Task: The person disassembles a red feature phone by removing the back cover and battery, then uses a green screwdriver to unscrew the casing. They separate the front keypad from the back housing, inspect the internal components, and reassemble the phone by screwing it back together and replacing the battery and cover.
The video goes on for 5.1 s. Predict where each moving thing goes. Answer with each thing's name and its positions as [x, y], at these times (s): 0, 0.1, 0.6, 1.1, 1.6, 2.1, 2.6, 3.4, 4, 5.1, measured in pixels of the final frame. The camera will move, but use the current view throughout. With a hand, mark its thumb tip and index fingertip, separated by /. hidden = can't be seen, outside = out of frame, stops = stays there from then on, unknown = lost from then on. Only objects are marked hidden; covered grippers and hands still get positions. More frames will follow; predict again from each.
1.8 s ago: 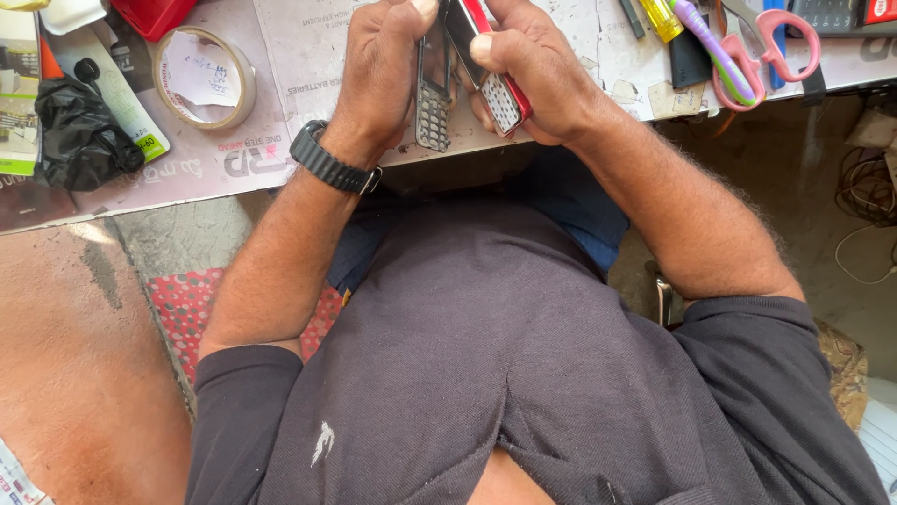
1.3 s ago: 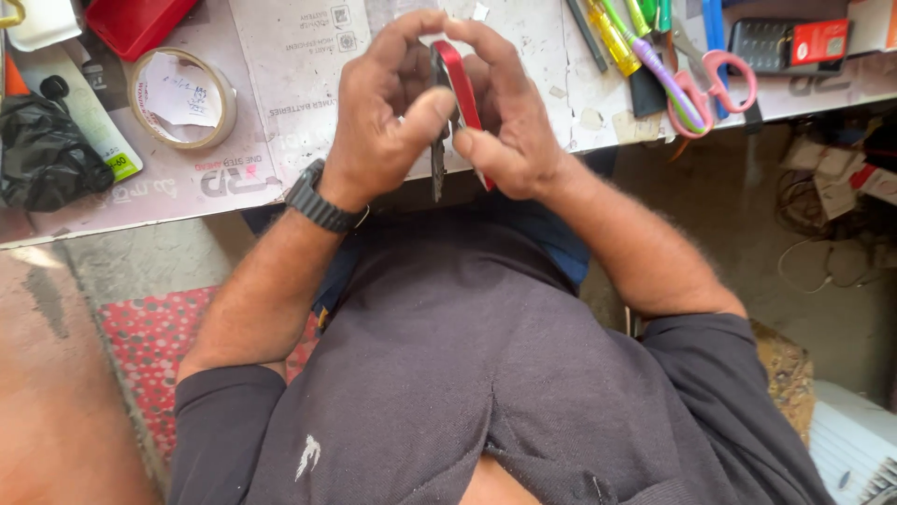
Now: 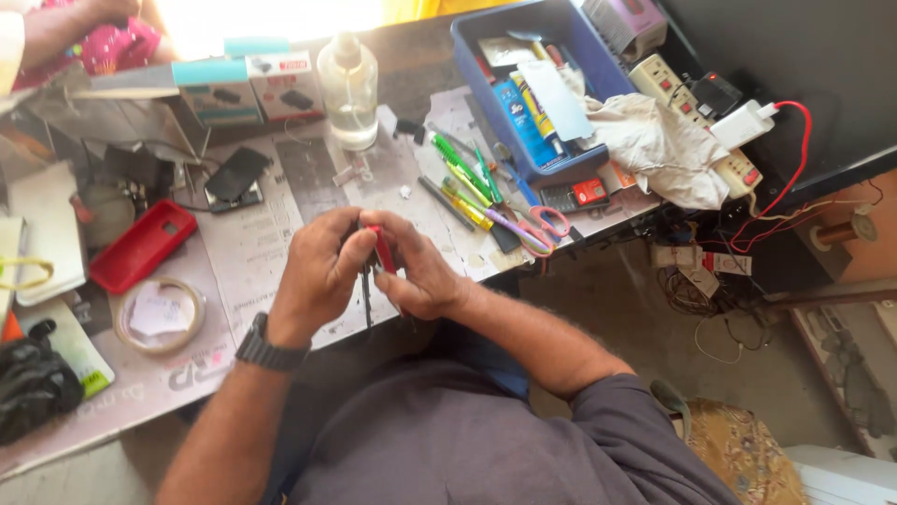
red feature phone body: [381, 250] [380, 244] [380, 255] [377, 256] [382, 282] [346, 318] [287, 352] [276, 404] [300, 354] [344, 341]
black front cover with keypad: [366, 285] [367, 281] [359, 273] [357, 275] hidden hidden hidden hidden [295, 369] [334, 357]
left hand: [371, 232]/[370, 222] [367, 224]/[372, 224] [351, 214]/[370, 220] [340, 219]/[365, 230] [342, 310]/[355, 253] [322, 358]/[311, 303] [275, 396]/[244, 348] [264, 453]/[232, 393] [299, 374]/[265, 339] [302, 309]/[313, 317]
right hand: [387, 279]/[375, 216] [386, 272]/[371, 213] [362, 245]/[356, 207] [356, 246]/[354, 199] [365, 304]/[362, 241] [342, 332]/[332, 287] [289, 369]/[264, 327] [273, 441]/[252, 375] [309, 386]/[278, 327] [320, 321]/[307, 299]

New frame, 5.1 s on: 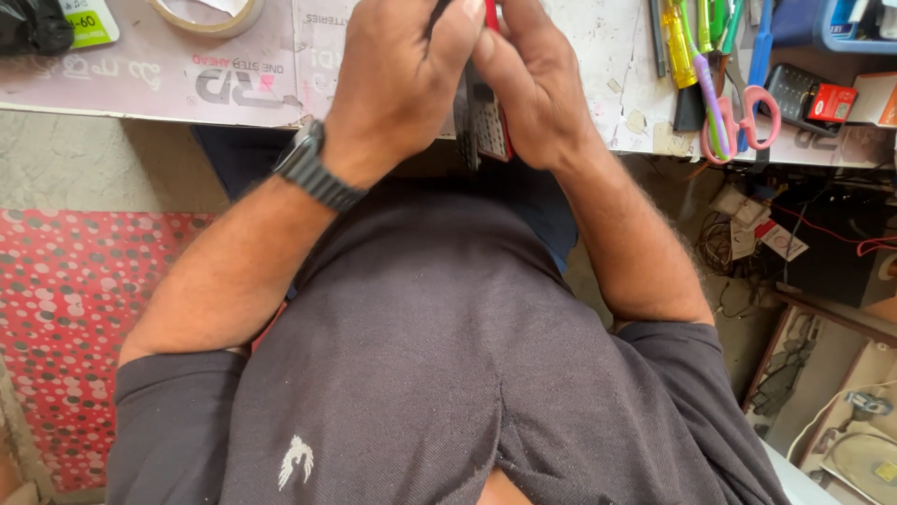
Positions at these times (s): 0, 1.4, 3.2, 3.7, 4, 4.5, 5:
red feature phone body: [491, 84] [488, 53] [526, 41] [456, 46] [405, 49] [321, 55] [374, 62]
black front cover with keypad: [468, 98] [460, 58] [541, 25] [467, 31] [414, 35] [328, 41] [387, 45]
left hand: outside/[462, 26] outside/[458, 5] [474, 4]/outside unknown
right hand: [481, 34]/outside outside outside outside outside outside outside

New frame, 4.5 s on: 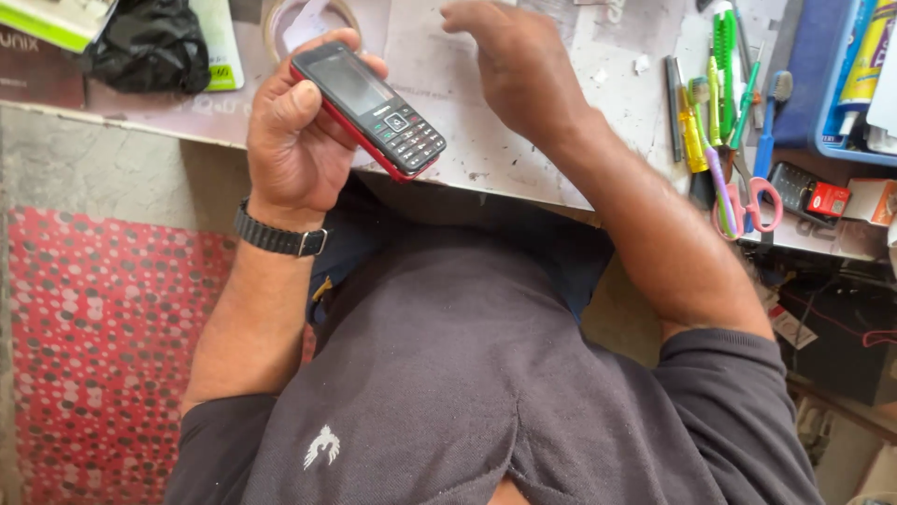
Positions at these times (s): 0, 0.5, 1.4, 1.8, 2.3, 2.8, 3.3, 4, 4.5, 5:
red feature phone body: [364, 115] [405, 125] [465, 151] [462, 153] [457, 164] [454, 171] [471, 168] [460, 115] [447, 139] [455, 146]
black front cover with keypad: [371, 105] [417, 113] [484, 150] [488, 152] [484, 158] [479, 160] [511, 200] hidden hidden hidden
left hand: [304, 89]/[346, 43] [369, 98]/[387, 39] [476, 156]/[489, 97] [475, 151]/[487, 97] [465, 147]/[481, 95] [464, 149]/[481, 100] [461, 141]/[475, 88] [463, 145]/[455, 72] [442, 157]/[462, 105] [438, 168]/[450, 136]
right hand: [480, 34]/[455, 23] [511, 47]/[514, 25] [459, 179]/[474, 81] [478, 159]/[475, 80] [463, 166]/[472, 90] [475, 165]/[475, 94] [507, 151]/[484, 84] [463, 161]/[474, 112] unknown

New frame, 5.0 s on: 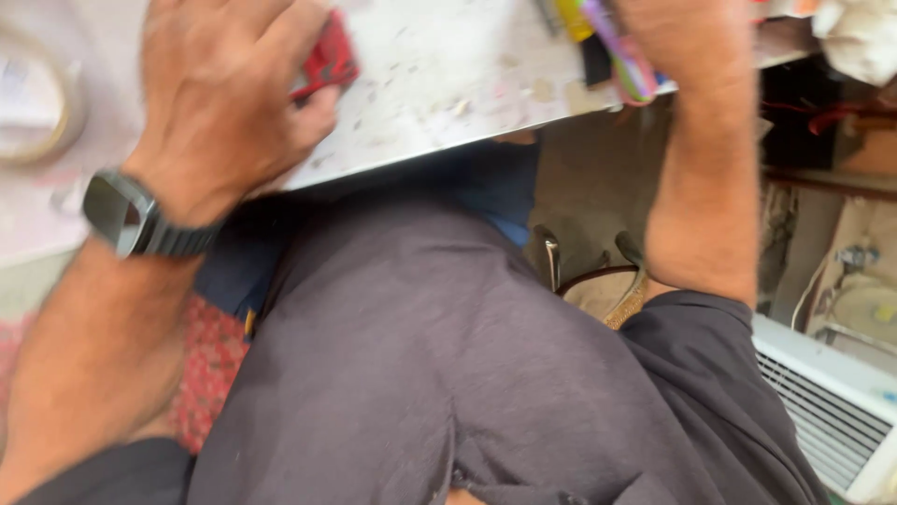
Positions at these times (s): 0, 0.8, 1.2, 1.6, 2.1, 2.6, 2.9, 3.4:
red feature phone body: [320, 59] [334, 55] [343, 62] [343, 57] [343, 56] [340, 54] [339, 57] [331, 44]
green screwdriver: hidden hidden hidden [428, 61] [400, 32] [329, 72] [287, 82] [340, 63]
left hand: [315, 96]/[305, 49] [329, 87]/[314, 54] [341, 86]/[308, 62] [347, 89]/[320, 56] [342, 93]/[312, 52] [343, 88]/[308, 54] [340, 90]/[311, 54] [335, 87]/[316, 26]

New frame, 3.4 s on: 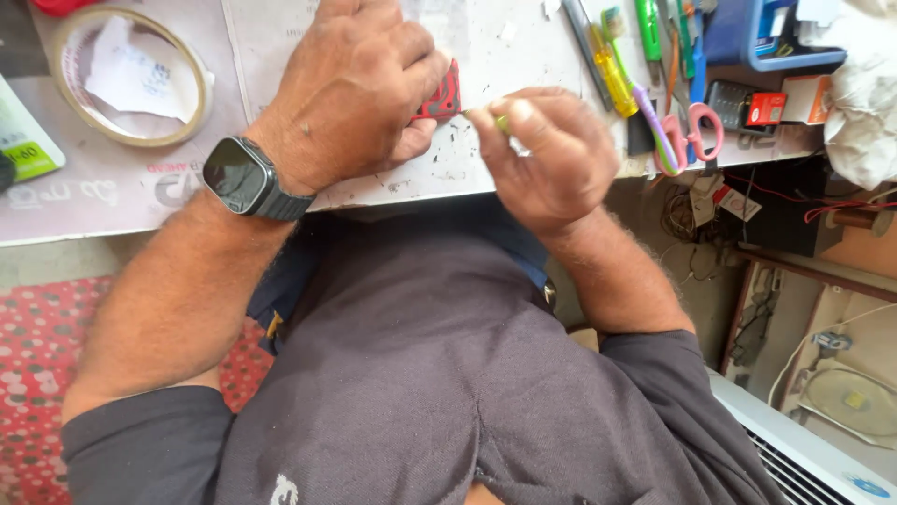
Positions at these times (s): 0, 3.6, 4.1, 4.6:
green screwdriver: [500, 122] [480, 116] [482, 115] [487, 112]
right hand: [471, 115]/[515, 105] [481, 130]/[492, 115] [498, 123]/[503, 106] [497, 126]/[506, 110]

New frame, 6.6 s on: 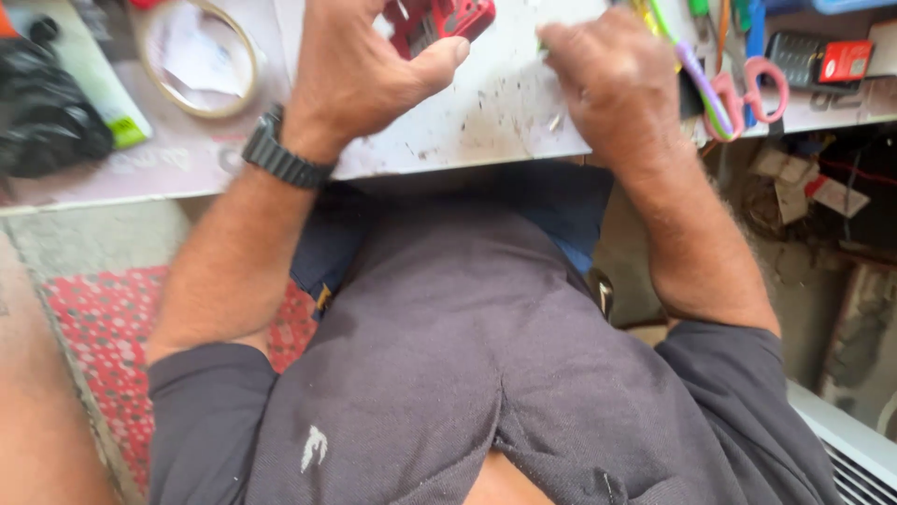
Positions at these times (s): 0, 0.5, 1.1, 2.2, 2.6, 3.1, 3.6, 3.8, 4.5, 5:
red feature phone body: [437, 20] [420, 36] [403, 57] [424, 54] [421, 49] [386, 28] [384, 20] [386, 25] [379, 79] [393, 86]
black front cover with keypad: hidden [442, 41] [473, 57] [501, 40] [511, 33] stops
green screwdriver: [547, 42] [599, 16] [599, 16] [599, 16] [599, 16] [599, 16] [599, 16] [599, 16] [595, 21] outside
left hand: [459, 43]/[436, 13] [420, 0]/outside outside [420, 74]/[406, 47] outside/[417, 1] outside outside outside/[352, 5] [348, 14]/[383, 16] [371, 29]/[385, 7]
right hand: [554, 62]/[551, 39] [427, 85]/outside [486, 55]/[465, 5] unknown

